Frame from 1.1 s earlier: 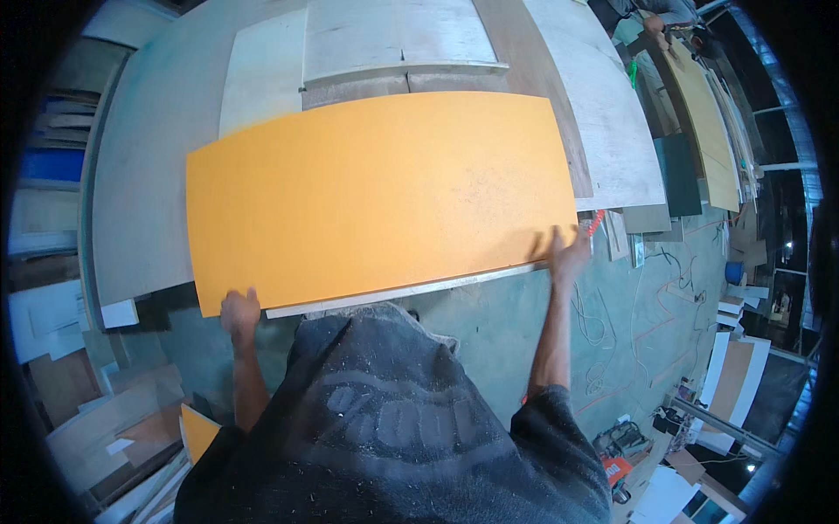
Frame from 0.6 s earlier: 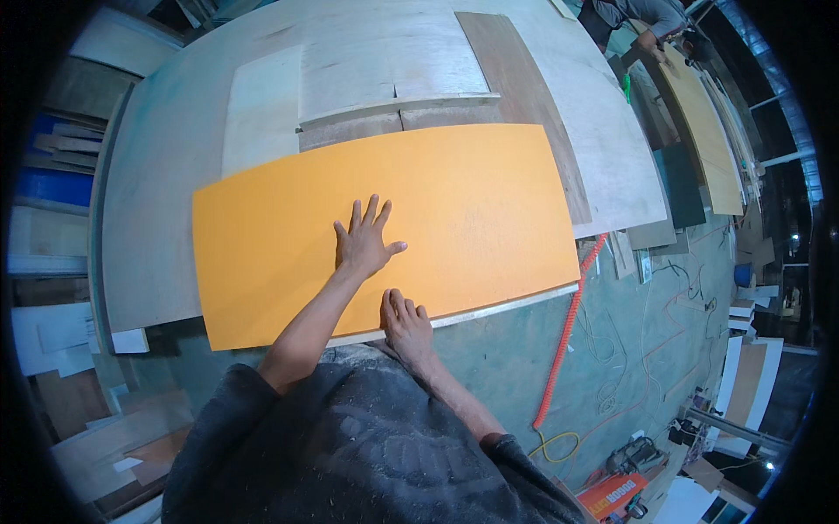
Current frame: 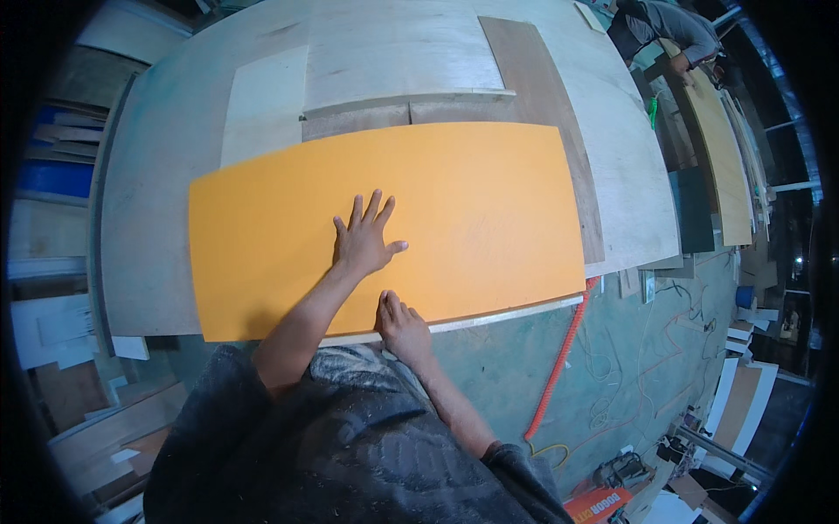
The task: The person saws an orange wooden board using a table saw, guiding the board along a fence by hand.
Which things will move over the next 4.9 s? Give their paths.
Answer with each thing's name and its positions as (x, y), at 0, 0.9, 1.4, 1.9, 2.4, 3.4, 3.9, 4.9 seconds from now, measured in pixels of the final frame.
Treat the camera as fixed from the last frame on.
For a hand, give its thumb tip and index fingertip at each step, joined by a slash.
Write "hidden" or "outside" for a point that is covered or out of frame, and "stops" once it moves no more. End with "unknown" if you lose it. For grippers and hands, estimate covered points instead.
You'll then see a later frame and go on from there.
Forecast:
orange wooden board: (391, 223) (376, 144) (382, 117) (372, 93) (367, 55) (378, 186) (393, 269) (395, 262)
wooden saw sled with pale fence rails: (439, 326) (423, 228) (418, 196) (410, 167) (404, 110) (429, 270) (443, 347) (425, 355)
right hand: (388, 322)/(388, 293) (358, 240)/(372, 202) (352, 210)/(368, 174) (349, 176)/(366, 143) (352, 102)/(362, 92) (379, 281)/(384, 248) (390, 365)/(396, 336) (582, 295)/(581, 299)

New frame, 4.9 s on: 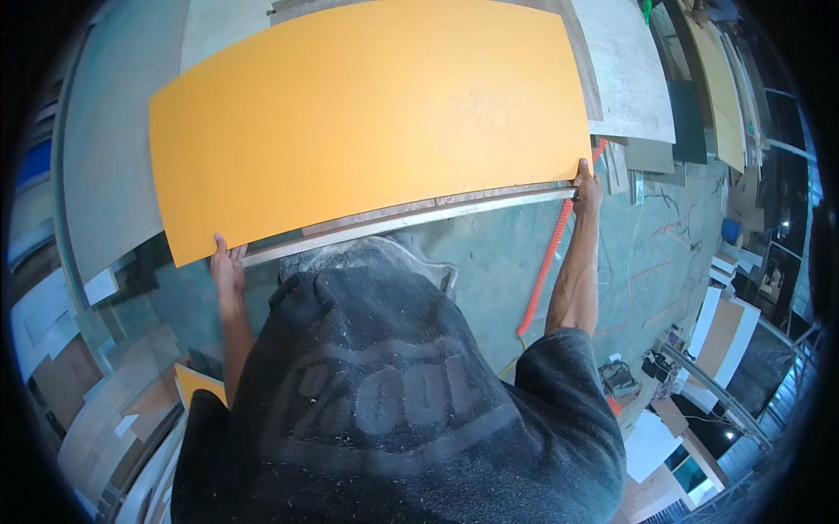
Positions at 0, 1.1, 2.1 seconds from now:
wooden saw sled with pale fence rails: (409, 216) (409, 216) (426, 226)
right hand: (582, 159)/(580, 166) (587, 165)/(585, 168) (361, 245)/(369, 185)

